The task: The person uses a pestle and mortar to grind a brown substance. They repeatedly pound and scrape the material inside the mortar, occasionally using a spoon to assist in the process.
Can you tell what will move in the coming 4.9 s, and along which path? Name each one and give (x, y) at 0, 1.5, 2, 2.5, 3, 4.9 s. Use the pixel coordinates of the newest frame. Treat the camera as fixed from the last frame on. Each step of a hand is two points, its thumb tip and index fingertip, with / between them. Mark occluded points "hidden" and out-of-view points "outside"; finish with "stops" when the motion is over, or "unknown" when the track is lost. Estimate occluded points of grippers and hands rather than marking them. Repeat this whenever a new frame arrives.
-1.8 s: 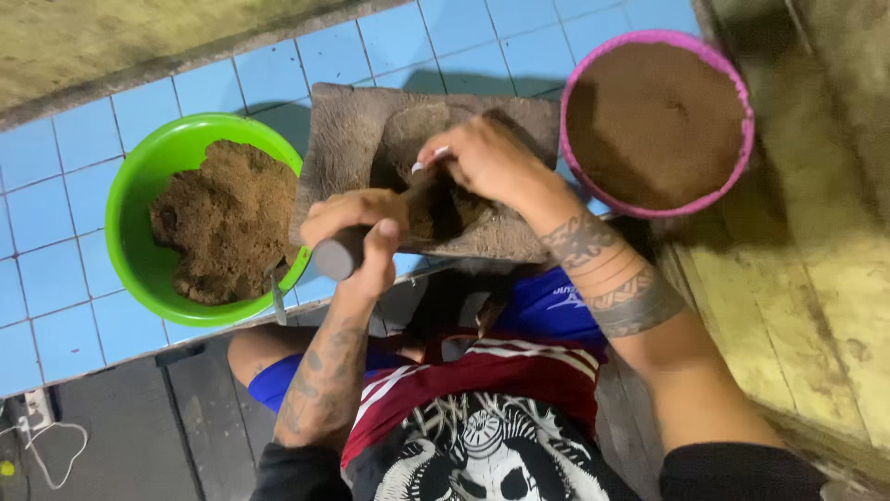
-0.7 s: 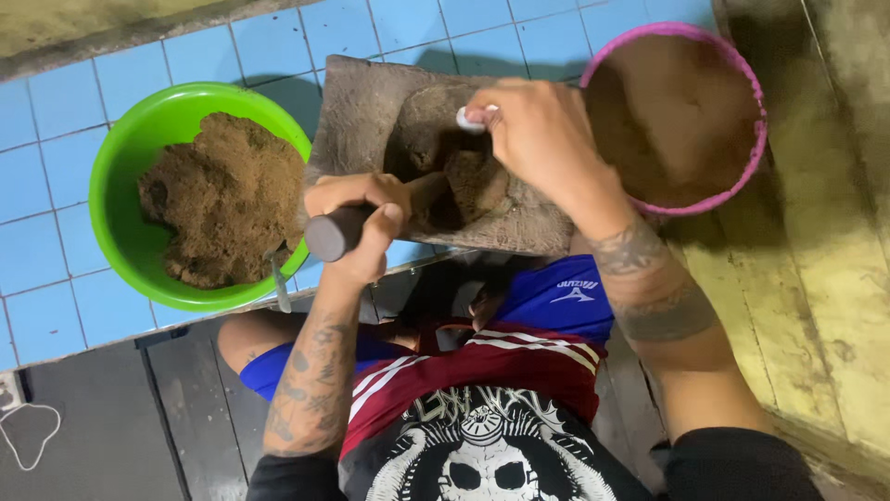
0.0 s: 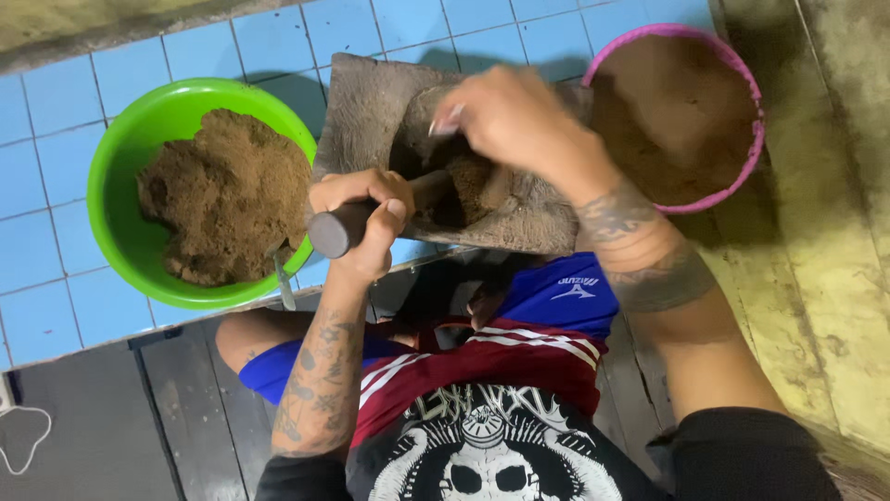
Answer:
dark cylindrical pestle: (382, 209) (401, 151) (440, 67) (432, 85) (441, 87) (438, 193)
small white plastic spoon: (445, 122) (508, 154) (444, 176) (468, 171) (493, 170) (536, 109)
left hand: (402, 197)/(389, 226) (418, 116)/(411, 149) (470, 20)/(431, 26) (460, 30)/(422, 41) (475, 34)/(454, 52) (408, 196)/(381, 220)
right hand: (467, 114)/(435, 126) (503, 143)/(516, 154) (430, 176)/(429, 183) (456, 167)/(461, 175) (479, 165)/(492, 162) (567, 88)/(535, 108)

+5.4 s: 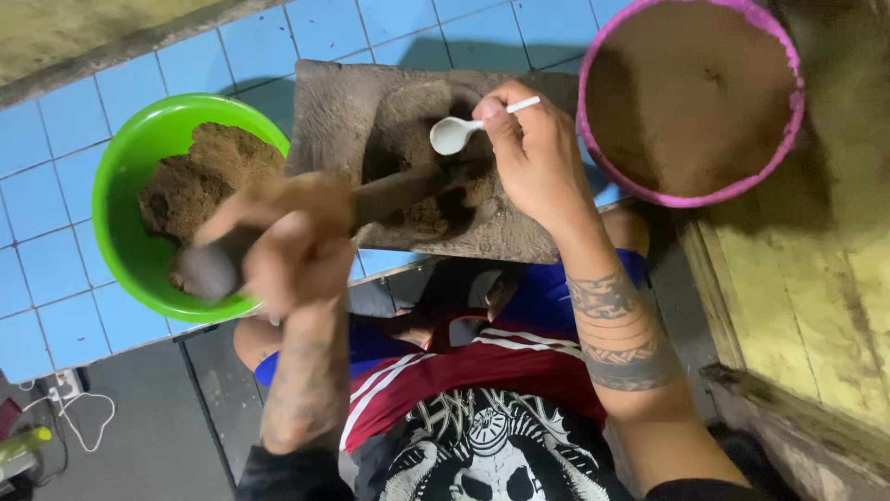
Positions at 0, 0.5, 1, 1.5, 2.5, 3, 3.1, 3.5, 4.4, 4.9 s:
dark cylindrical pestle: (334, 216) (320, 185) (290, 202) (297, 201) (285, 206) (290, 206) (293, 209) (376, 241) (396, 258) (394, 264)
small white plastic spoon: (480, 122) (469, 122) (483, 122) (465, 154) (454, 163) (465, 146) (461, 150) (477, 121) (449, 124) (450, 133)
left hand: (317, 222)/(312, 241) (308, 180)/(303, 192) (177, 215)/(215, 243) (178, 210)/(207, 231) (163, 205)/(195, 223) (170, 207)/(199, 231) (177, 210)/(206, 234) (392, 231)/(394, 240) (427, 248)/(423, 281) (428, 266)/(422, 290)
right hand: (486, 103)/(480, 122) (473, 106)/(470, 122) (479, 119)/(476, 111) (464, 145)/(459, 147) (462, 161)/(446, 162) (464, 134)/(461, 143) (459, 139)/(452, 146) (489, 121)/(470, 125) (446, 131)/(446, 132) (448, 126)/(447, 137)

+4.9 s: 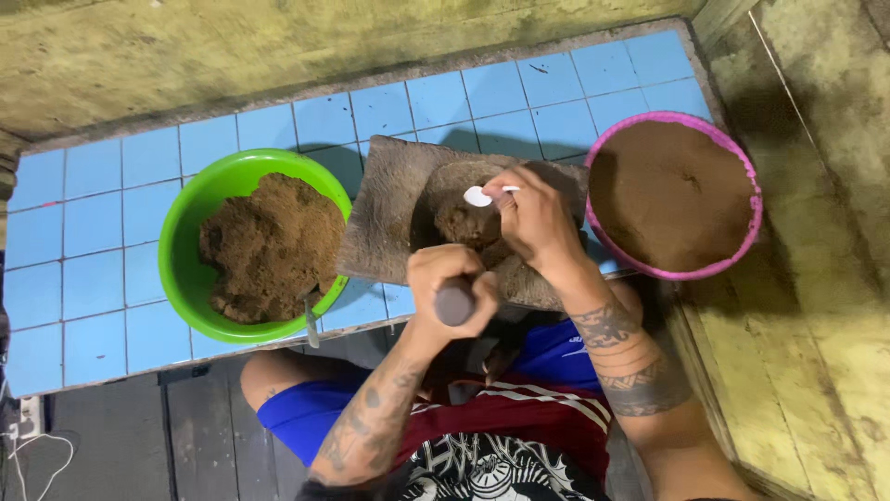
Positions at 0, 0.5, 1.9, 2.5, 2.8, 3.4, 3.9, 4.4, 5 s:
dark cylindrical pestle: (459, 278) (440, 318) (424, 274) (420, 280) (431, 275) (427, 268) (445, 264) (437, 270) (439, 281)
small white plastic spoon: (491, 193) (484, 207) (506, 224) (485, 198) (483, 198) (474, 202) (499, 176) (485, 190) (486, 185)
left hand: (487, 281)/(479, 302) (488, 336)/(464, 365) (448, 270)/(433, 294) (446, 275)/(429, 300) (460, 266)/(443, 294) (437, 252)/(434, 283) (469, 247)/(459, 277) (466, 258)/(454, 285) (473, 294)/(457, 312)
right hand: (491, 188)/(487, 197) (485, 201)/(483, 212) (506, 219)/(506, 225) (498, 197)/(484, 199) (472, 194)/(477, 199) (494, 208)/(473, 210) (497, 174)/(496, 177) (482, 185)/(482, 195) (485, 184)/(479, 187)

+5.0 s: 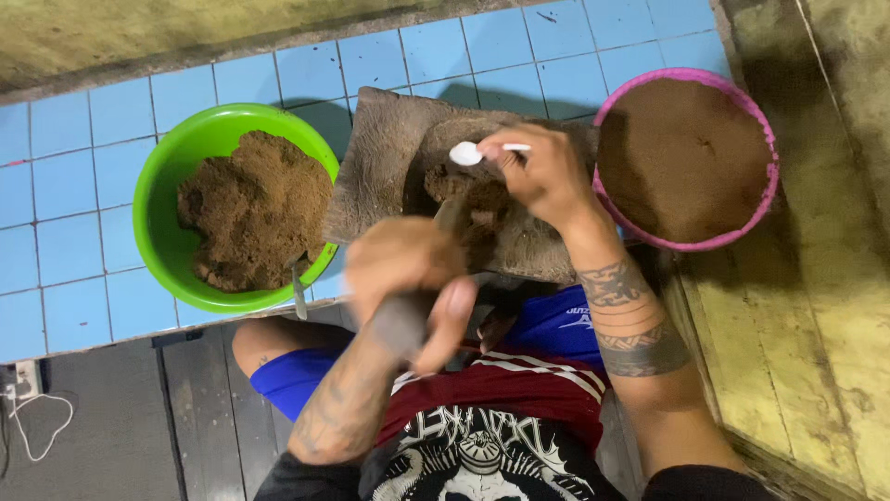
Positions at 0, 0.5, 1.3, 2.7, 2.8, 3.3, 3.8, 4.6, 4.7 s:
dark cylindrical pestle: (431, 262) (427, 252) (407, 258) (447, 234) (455, 239) (410, 280) (412, 249) (421, 241) (407, 249)
small white plastic spoon: (487, 150) (507, 185) (484, 162) (487, 153) (482, 154) (476, 173) (479, 169) (469, 180) (468, 175)
left hand: (469, 278)/(451, 296) (463, 230)/(448, 255) (424, 246)/(423, 273) (478, 218)/(468, 235) (484, 228)/(474, 252) (435, 297)/(429, 319) (432, 230)/(431, 259) (451, 222)/(444, 248) (432, 239)/(426, 265)
right hand: (485, 149)/(479, 152) (517, 177)/(506, 184) (483, 149)/(478, 154) (482, 146)/(476, 153) (476, 155)/(470, 158) (479, 168)/(467, 173) (485, 172)/(477, 172) (484, 189)/(461, 180) (481, 187)/(461, 180)

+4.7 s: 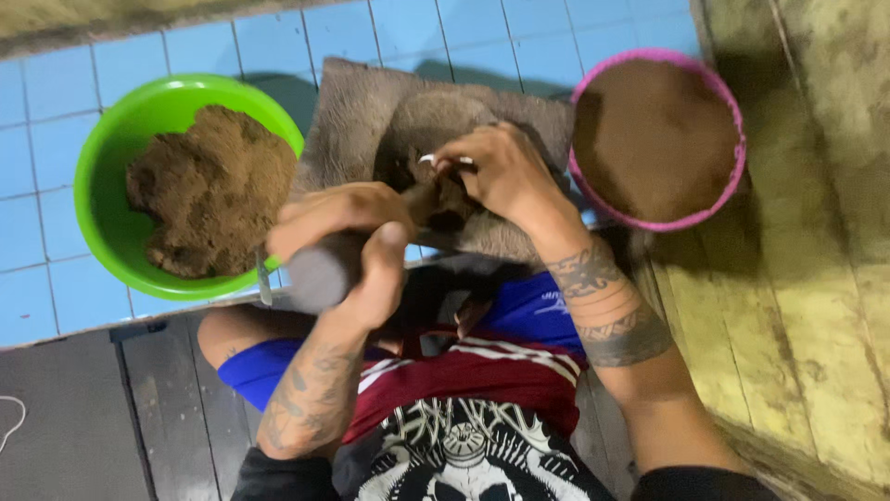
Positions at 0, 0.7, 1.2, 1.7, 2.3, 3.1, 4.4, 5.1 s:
dark cylindrical pestle: (378, 231) (385, 230) (400, 228) (426, 211) (415, 201) (407, 228) (422, 220) (376, 148)
small white plastic spoon: (444, 160) (447, 162) (448, 161) (456, 143) (458, 144) (448, 158) (456, 167) (527, 151)
left hand: (405, 220)/(399, 248) (403, 214)/(407, 242) (420, 227)/(415, 257) (448, 218)/(448, 232) (442, 220)/(431, 245) (433, 237)/(421, 266) (445, 209)/(432, 242) (375, 103)/(369, 132)
right hand: (457, 173)/(437, 166) (467, 162)/(446, 160) (453, 164)/(454, 180) (467, 165)/(451, 167) (473, 156)/(457, 160) (463, 161)/(445, 165) (461, 158)/(446, 172) (530, 146)/(525, 147)

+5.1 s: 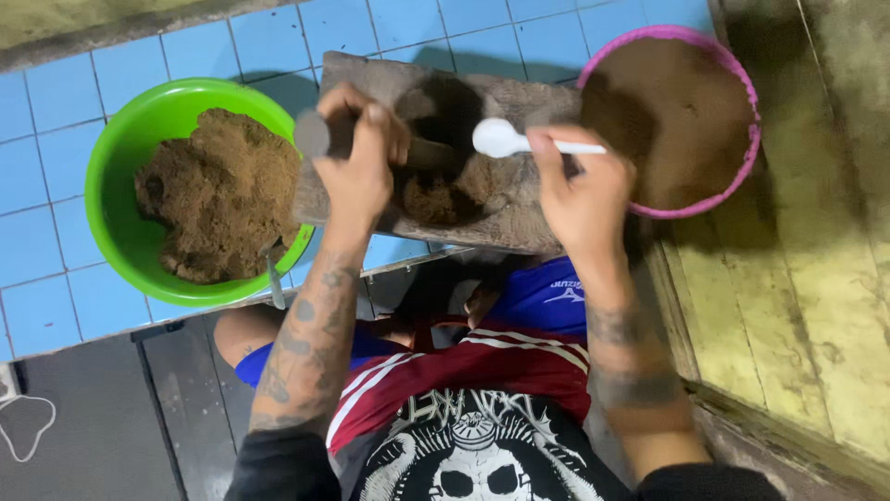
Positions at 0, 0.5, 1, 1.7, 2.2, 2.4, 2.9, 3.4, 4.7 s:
dark cylindrical pestle: (378, 146) (349, 138) (341, 145) (349, 151) (351, 153) (355, 152) (364, 163) (373, 168) (370, 169)
small white plastic spoon: (533, 142) (444, 201) (454, 183) (491, 161) (474, 180) (478, 167) (434, 103) (469, 185) (510, 180)
left hand: (375, 100)/(371, 130) (312, 74)/(319, 107) (311, 81)/(319, 110) (320, 89)/(323, 120) (330, 96)/(329, 121) (334, 96)/(331, 116) (350, 109)/(346, 132) (372, 122)/(365, 147) (368, 126)/(367, 152)
right hand: (536, 136)/(531, 137) (426, 198)/(436, 205) (453, 175)/(466, 176) (483, 153)/(485, 162) (463, 176)/(477, 177) (469, 156)/(489, 169) (435, 114)/(452, 130) (452, 180)/(458, 178) (504, 179)/(503, 182)

